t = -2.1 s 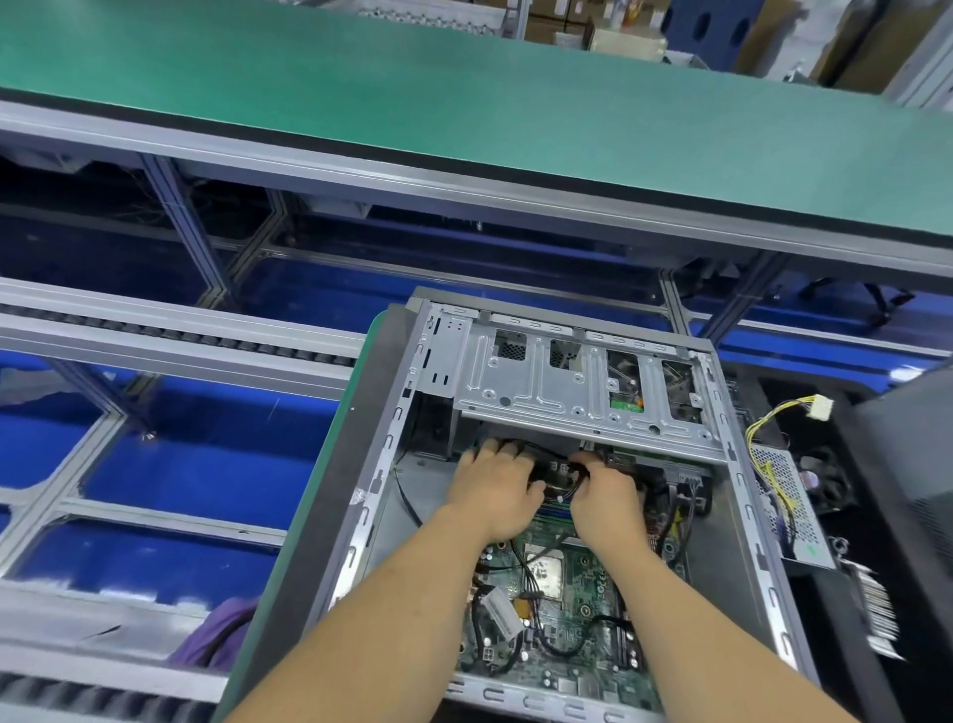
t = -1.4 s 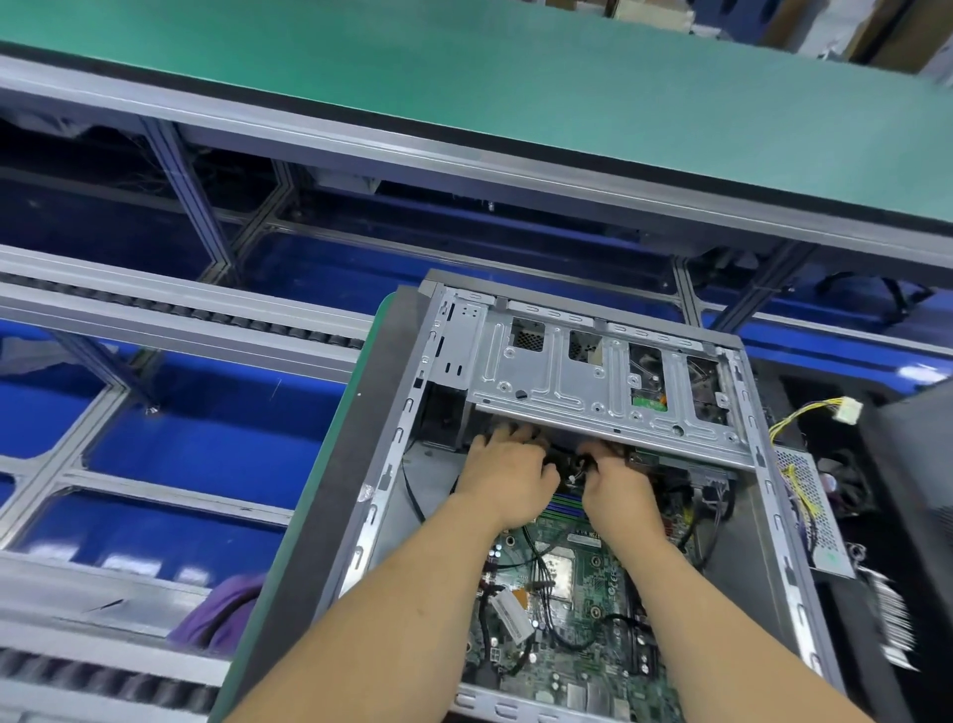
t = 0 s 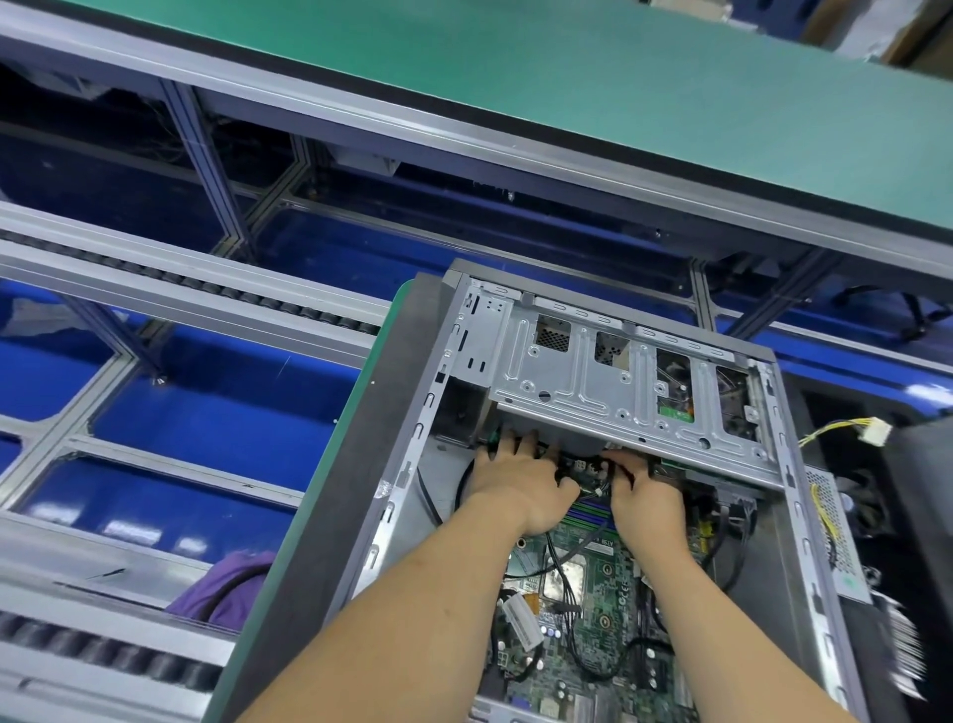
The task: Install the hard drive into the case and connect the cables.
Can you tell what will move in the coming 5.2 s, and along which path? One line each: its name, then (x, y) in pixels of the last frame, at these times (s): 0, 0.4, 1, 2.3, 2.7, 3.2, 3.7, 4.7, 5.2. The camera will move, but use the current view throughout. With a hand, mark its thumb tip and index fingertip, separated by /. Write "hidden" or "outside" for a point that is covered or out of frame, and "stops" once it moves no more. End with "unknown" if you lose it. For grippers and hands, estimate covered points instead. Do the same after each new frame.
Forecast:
black data cable: (593, 672) (593, 672) (593, 672) (593, 672) (593, 672) (593, 672) (586, 667) (573, 656) (594, 635)
left hand: (565, 478)/(550, 450) (566, 478)/(553, 446) (565, 477)/(553, 446) (564, 480)/(551, 446) (596, 520)/(556, 509) (539, 567)/(529, 571) (556, 543)/(528, 546) (572, 543)/(559, 553) (559, 532)/(553, 527)
right hand: (623, 473)/(609, 451) (606, 472)/(608, 453) (620, 479)/(612, 458) (608, 480)/(604, 459) (599, 528)/(592, 514) (626, 586)/(629, 592) (572, 680)/(578, 655) (600, 540)/(573, 505) (623, 538)/(603, 544)

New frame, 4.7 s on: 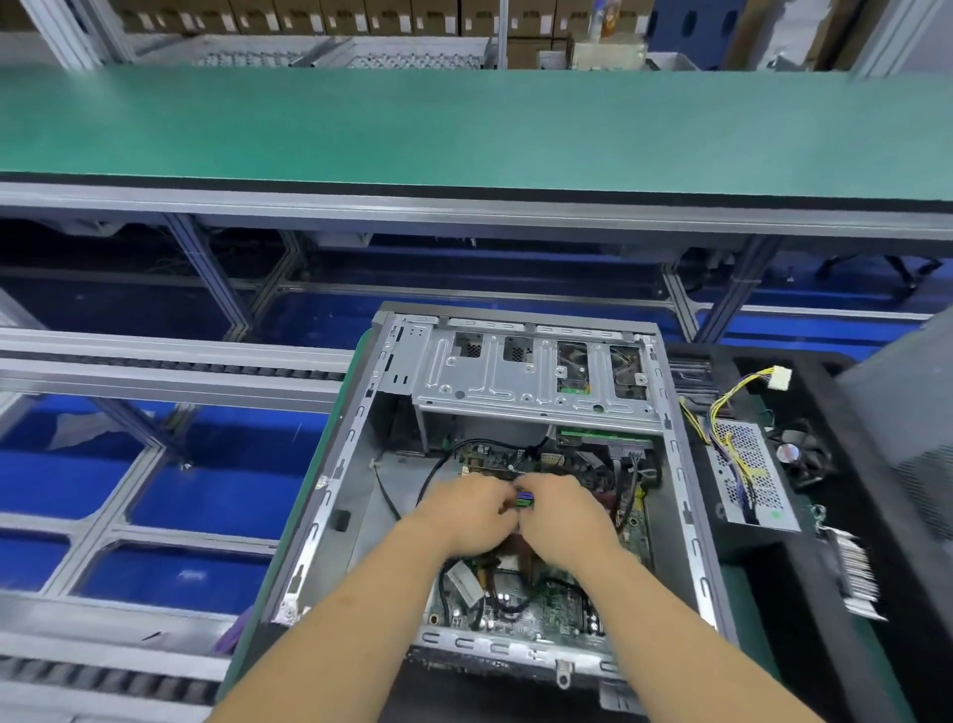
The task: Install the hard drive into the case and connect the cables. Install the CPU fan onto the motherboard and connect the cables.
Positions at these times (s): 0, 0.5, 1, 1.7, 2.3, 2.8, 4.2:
black data cable: (514, 608) (529, 587) (513, 565) (514, 512) (496, 488) (495, 454) hidden
left hand: (507, 515)/(495, 524) (499, 510)/(491, 506) (493, 480)/(490, 480) (504, 520)/(455, 511) (462, 466)/(459, 465) (474, 455)/(459, 453) (794, 473)/(792, 460)
right hand: (531, 508)/(511, 486) (544, 501)/(534, 512) (535, 564)/(543, 559) (535, 566)/(553, 538) (555, 530)/(540, 516) (517, 460)/(528, 441) (864, 581)/(812, 518)

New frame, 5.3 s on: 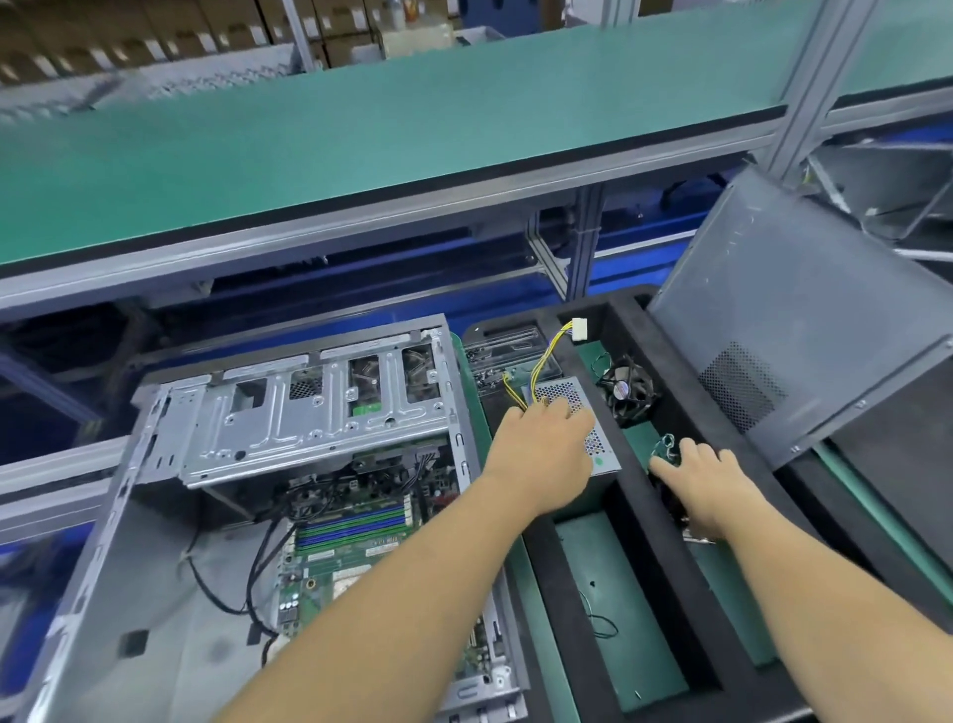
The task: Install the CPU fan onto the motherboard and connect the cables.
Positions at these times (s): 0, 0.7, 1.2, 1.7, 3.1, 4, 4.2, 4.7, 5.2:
black CPU fan with heatsink: (682, 504) (597, 319) (276, 455) (276, 578) (325, 571) (315, 597) stops
black cable with orange connector: (250, 589) (250, 589) (250, 589) (250, 589) (250, 589) (257, 633) (252, 639) (252, 673) (244, 665)
left hand: (577, 443)/(580, 422) (597, 393)/(550, 297) (292, 536)/(284, 425) (295, 665)/(283, 514) (285, 517)/(294, 534) (278, 557)/(290, 566) (270, 572)/(290, 575) (263, 611)/(271, 645) (279, 585)/(274, 613)
right hand: (704, 510)/(660, 462) (608, 363)/(598, 292) (296, 517)/(307, 445) (290, 641)/(313, 513) (357, 610)/(309, 528) (339, 639)/(293, 565) (337, 636)/(296, 557) (340, 629)/(299, 555) (336, 629)/(298, 547)

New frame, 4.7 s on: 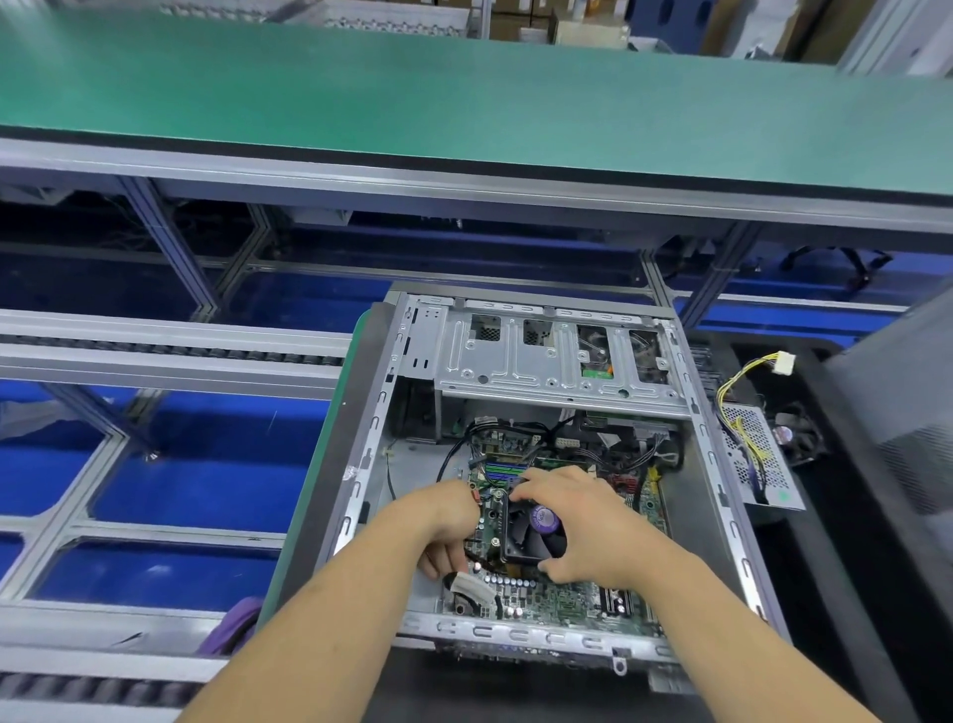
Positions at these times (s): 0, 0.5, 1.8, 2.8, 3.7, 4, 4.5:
black cable with orange connector: (447, 574) (446, 564) (438, 574) (432, 573) (471, 465) (541, 438) (620, 539)
left hand: (456, 524)/(456, 556) (474, 506)/(469, 529) (463, 582)/(431, 544) (467, 502)/(470, 483) (471, 476)/(458, 485) (526, 435)/(531, 432) (628, 537)/(619, 526)
right hand: (541, 564)/(507, 486) (540, 563)/(510, 479) (541, 563)/(505, 487) (542, 563)/(502, 482) (529, 567)/(519, 468) (521, 565)/(533, 462) (692, 431)/(661, 445)

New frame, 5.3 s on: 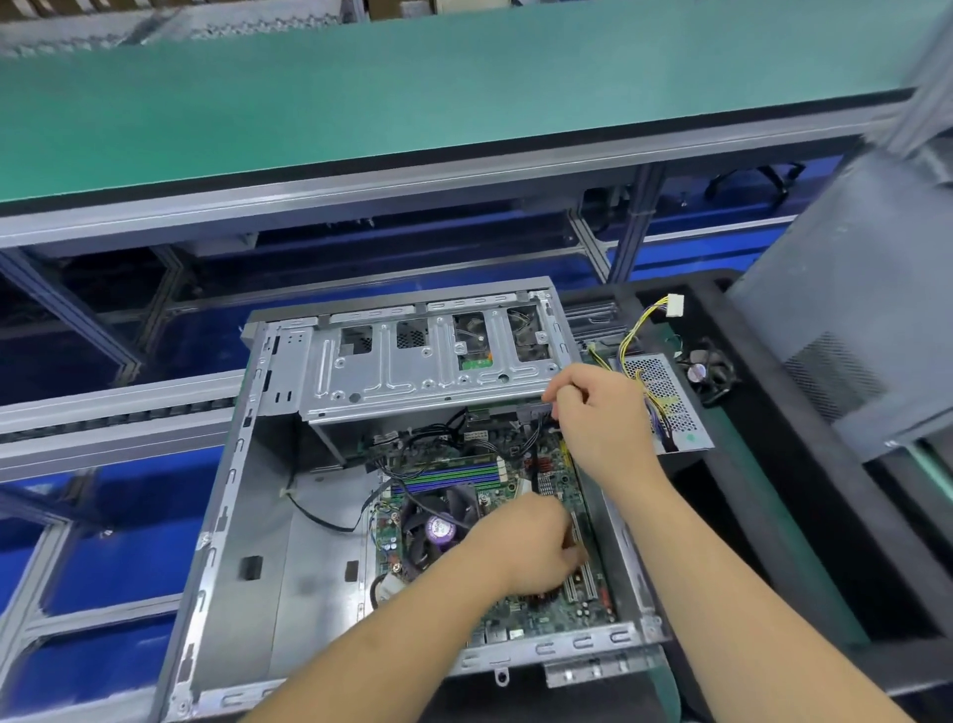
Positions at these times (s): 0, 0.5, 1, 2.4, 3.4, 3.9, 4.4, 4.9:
black cable with orange connector: (454, 520) (470, 521) (473, 523) (483, 529) (483, 529) (481, 536) (486, 538) (556, 573)
left hand: (573, 551)/(538, 556) (566, 563)/(561, 563) (581, 578)/(569, 583) (585, 582)/(585, 577) (590, 583)/(581, 582) (592, 580)/(602, 569) (587, 576)/(589, 574) (555, 565)/(559, 539)
right hand: (572, 395)/(542, 407) (573, 395)/(546, 406) (598, 394)/(569, 389) stops

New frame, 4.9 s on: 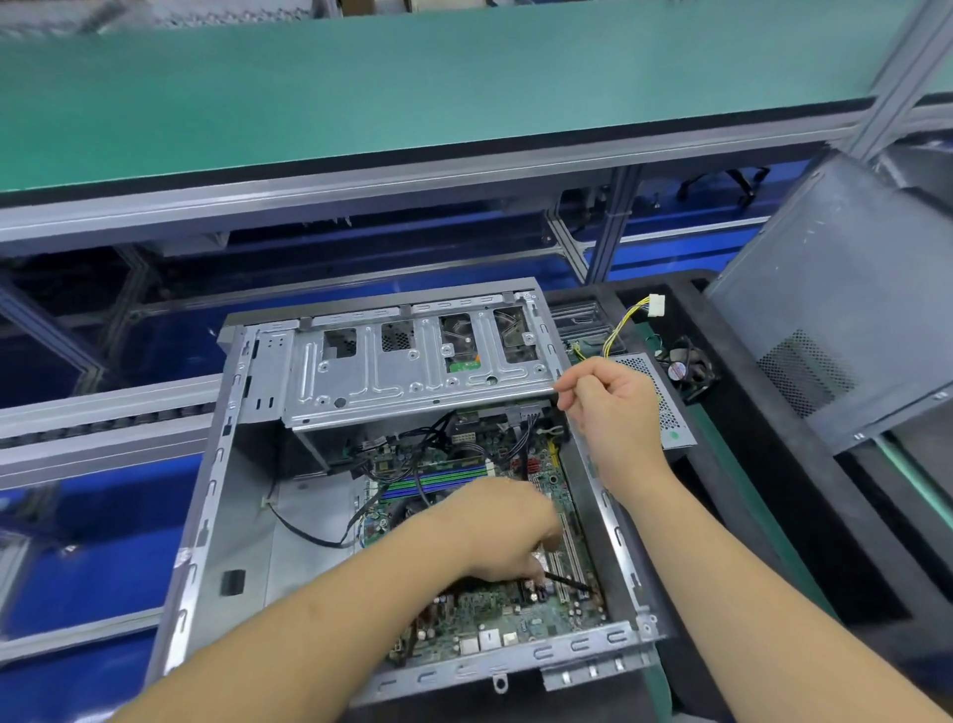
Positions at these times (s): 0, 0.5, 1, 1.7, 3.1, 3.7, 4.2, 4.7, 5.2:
black CPU fan with heatsink: (410, 514) (410, 514) (410, 514) (410, 514) (410, 514) (436, 537) stops
black cable with orange connector: (548, 575) (525, 570) (461, 533) (463, 530) (453, 550) stops
left hand: (547, 567)/(550, 541) (544, 527)/(523, 531) (593, 579)/(581, 573) (585, 576)/(577, 574) (413, 479)/(423, 496) (437, 591)/(430, 469) (441, 595)/(438, 487) (438, 591)/(442, 484) (433, 610)/(443, 486)
right hand: (581, 393)/(555, 394) (570, 396)/(543, 406) (546, 402)/(523, 421) (564, 397)/(537, 408) (478, 444)/(459, 443) (502, 527)/(457, 471) (492, 553)/(473, 498) (493, 552)/(474, 498) (494, 572)/(478, 505)

